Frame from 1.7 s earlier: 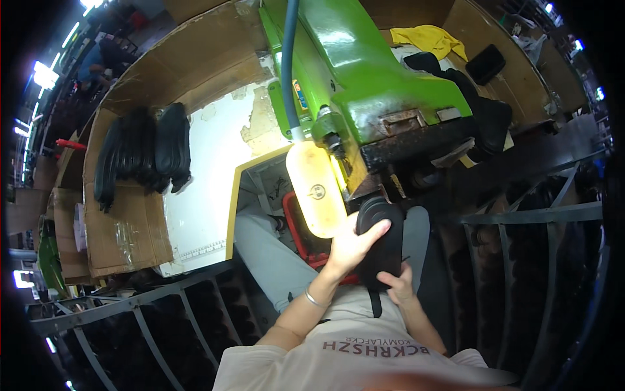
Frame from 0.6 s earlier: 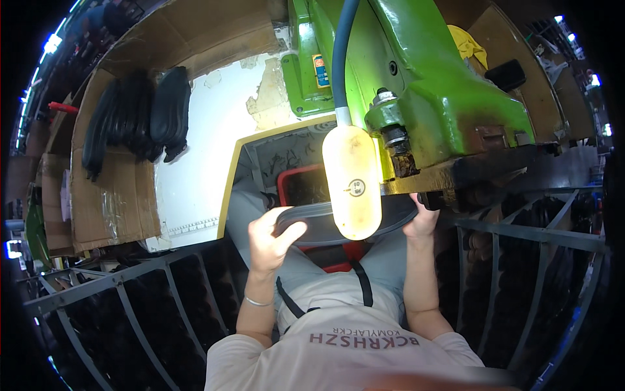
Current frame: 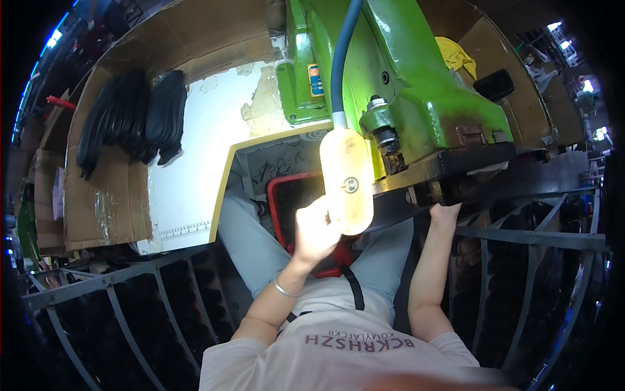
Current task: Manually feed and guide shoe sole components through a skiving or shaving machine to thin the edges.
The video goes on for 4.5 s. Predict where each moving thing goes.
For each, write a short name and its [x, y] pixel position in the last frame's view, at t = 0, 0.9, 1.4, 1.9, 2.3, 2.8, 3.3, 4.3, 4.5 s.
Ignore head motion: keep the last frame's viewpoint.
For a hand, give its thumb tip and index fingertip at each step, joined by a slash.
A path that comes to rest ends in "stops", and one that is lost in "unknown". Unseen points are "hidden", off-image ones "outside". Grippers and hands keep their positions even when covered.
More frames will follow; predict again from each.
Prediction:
black shoe sole: [386, 208] [361, 220] [336, 245] [356, 239] [366, 227] [342, 243] [341, 242] [393, 232] [383, 222]
left hand: [344, 210]/[341, 199] [329, 230]/[319, 215] [319, 260]/[311, 253] [356, 213]/[352, 210] [364, 222]/[358, 209] [327, 230]/[318, 222] [342, 214]/[338, 209] [351, 220]/[347, 208] [337, 219]/[330, 204]
right hand: [442, 169]/[447, 152] [408, 188]/[414, 179] [359, 203]/[367, 184] [347, 278]/[347, 259] [391, 213]/[395, 200] [355, 206]/[362, 182] [361, 227]/[364, 220] [425, 256]/[424, 242] [434, 214]/[432, 201]

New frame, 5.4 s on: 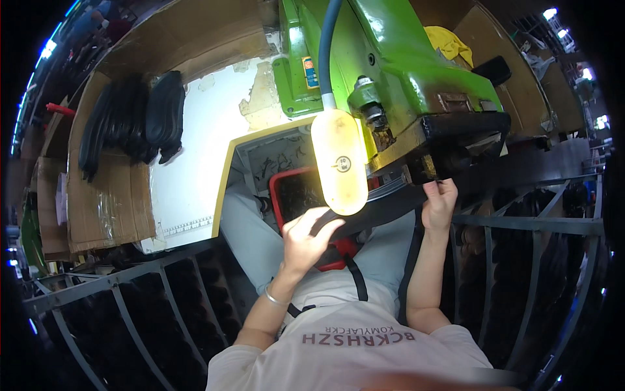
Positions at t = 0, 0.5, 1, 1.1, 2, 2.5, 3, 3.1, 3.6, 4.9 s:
black shoe sole: [376, 207] [341, 220] [369, 223] [416, 189] hidden hidden hidden hidden hidden hidden
black shoe sole: [166, 113] [166, 113] [166, 113] [166, 113] [157, 168] [332, 228] [376, 232] [389, 225] [364, 205] [360, 221]
left hand: [339, 222]/[330, 212] [292, 218]/[289, 211] [309, 234]/[306, 221] [233, 186]/[225, 174] [167, 194]/[156, 200] [318, 227]/[312, 201] [355, 205]/[351, 199] [352, 207]/[347, 198] [319, 212]/[312, 195] [356, 199]/[352, 196]
right hand: [423, 178]/[425, 168] [394, 179]/[397, 174] [393, 187]/[404, 168] [460, 177]/[466, 164] [349, 186]/[345, 184] [350, 249]/[351, 224] [378, 272]/[379, 248] [402, 258]/[406, 237] [419, 192]/[425, 172] [362, 218]/[369, 198]

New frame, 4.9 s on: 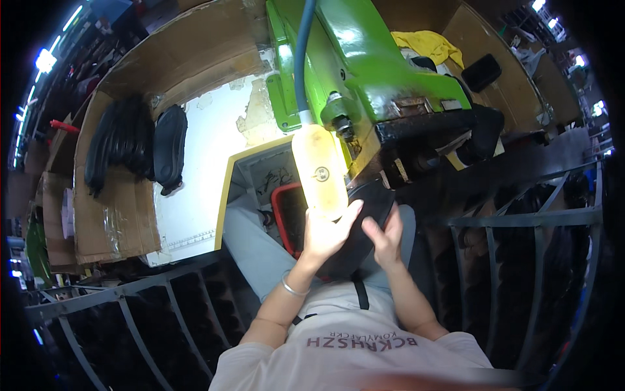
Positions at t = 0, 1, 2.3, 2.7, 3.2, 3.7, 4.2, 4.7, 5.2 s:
black shoe sole: [359, 227] [358, 210] [334, 235] [361, 211] [330, 233] [348, 225] [362, 212] [356, 211] [338, 233]
left hand: [355, 205]/[352, 203] [315, 211]/[309, 198] [301, 262]/[294, 257] [345, 217]/[331, 204] [317, 228]/[296, 224] [323, 209]/[324, 208] [360, 206]/[335, 189] [342, 206]/[319, 195] [328, 238]/[304, 239]
right hand: [362, 224]/[369, 204] [414, 172]/[411, 163] [365, 195]/[380, 164] [401, 185]/[415, 164] [367, 195]/[387, 163] [379, 199]/[404, 167] [407, 184]/[422, 167] [396, 190]/[412, 172] [357, 196]/[375, 167]

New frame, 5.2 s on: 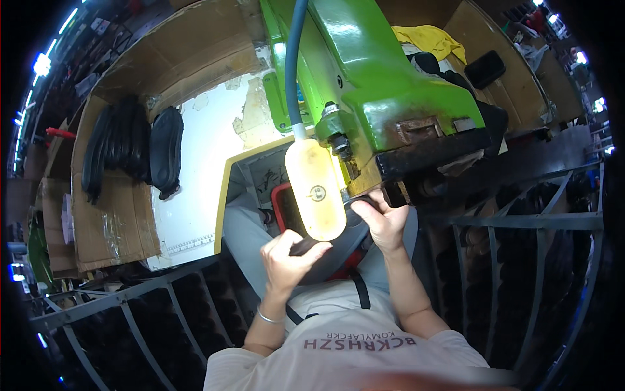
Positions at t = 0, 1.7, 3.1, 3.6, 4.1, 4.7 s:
black shoe sole: [334, 246] [386, 227] [348, 228] [411, 178] [447, 96] hidden
black shoe sole: [166, 150] [166, 150] [166, 150] [166, 150] [162, 144] [249, 202]
left hand: [326, 244]/[302, 245] [343, 215]/[336, 203] [323, 232]/[314, 223] [262, 185]/[256, 178] [164, 174]/[150, 165] [241, 233]/[213, 223]
right hand: [355, 202]/[374, 171] [418, 239]/[420, 228] [378, 197]/[382, 191] [402, 211]/[412, 193] [425, 103]/[436, 99] [332, 198]/[315, 192]

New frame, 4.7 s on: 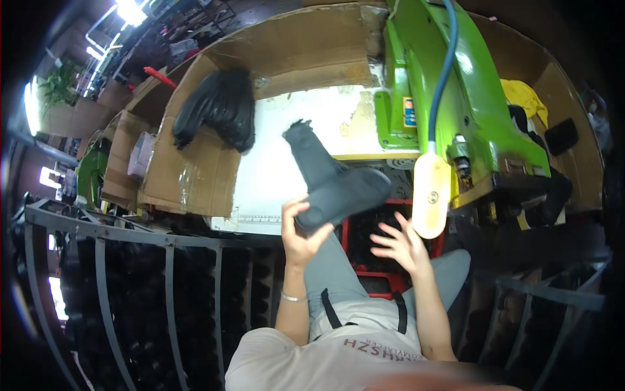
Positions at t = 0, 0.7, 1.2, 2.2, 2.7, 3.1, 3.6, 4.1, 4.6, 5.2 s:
black shoe sole: [344, 198] [281, 239] [311, 243] [455, 262] [421, 243] [409, 256] [423, 265] [445, 262] [428, 269] [466, 262]
left hand: [325, 224]/[304, 205] [297, 289]/[232, 249] [270, 257]/[229, 211] [424, 238]/[423, 233] [380, 236]/[379, 224] [393, 253]/[392, 244] [414, 246]/[414, 232] [427, 238]/[428, 229] [426, 240]/[422, 231] [427, 247]/[427, 236]
right hand: [411, 220]/[395, 212] [303, 185]/[309, 179] [354, 201]/[338, 200] [471, 290]/[482, 265] [469, 247]/[477, 227] [436, 234]/[444, 217] [413, 313]/[416, 299] [446, 301]/[447, 286] [408, 312]/[408, 302] [497, 283]/[505, 266]

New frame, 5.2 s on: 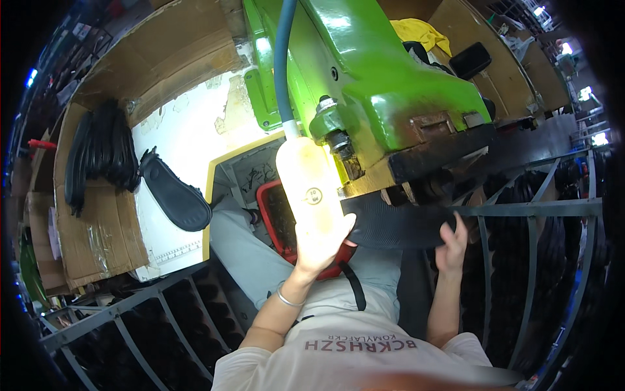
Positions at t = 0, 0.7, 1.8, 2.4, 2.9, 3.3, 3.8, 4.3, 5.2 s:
black shoe sole: [398, 223] [299, 239] [336, 251] [337, 251] [228, 136] [217, 124] stops
black shoe sole with ragged edge: [175, 193] [175, 193] [175, 193] [175, 193] [179, 194] [197, 184] [342, 250] [368, 240] [376, 201]
left hand: [349, 222]/[344, 210] [260, 248]/[253, 238] [329, 229]/[323, 218] [331, 229]/[322, 221] [166, 178]/[137, 183] [177, 178]/[151, 181] [345, 223]/[330, 229] [348, 217]/[346, 213] [341, 215]/[335, 204]
right hand: [443, 227]/[445, 206] [365, 197]/[364, 181] [343, 215]/[348, 204] [337, 208]/[340, 201] [275, 169]/[262, 170] [219, 206]/[221, 193] [332, 281]/[325, 254] [387, 282]/[380, 254] [434, 172]/[432, 160]

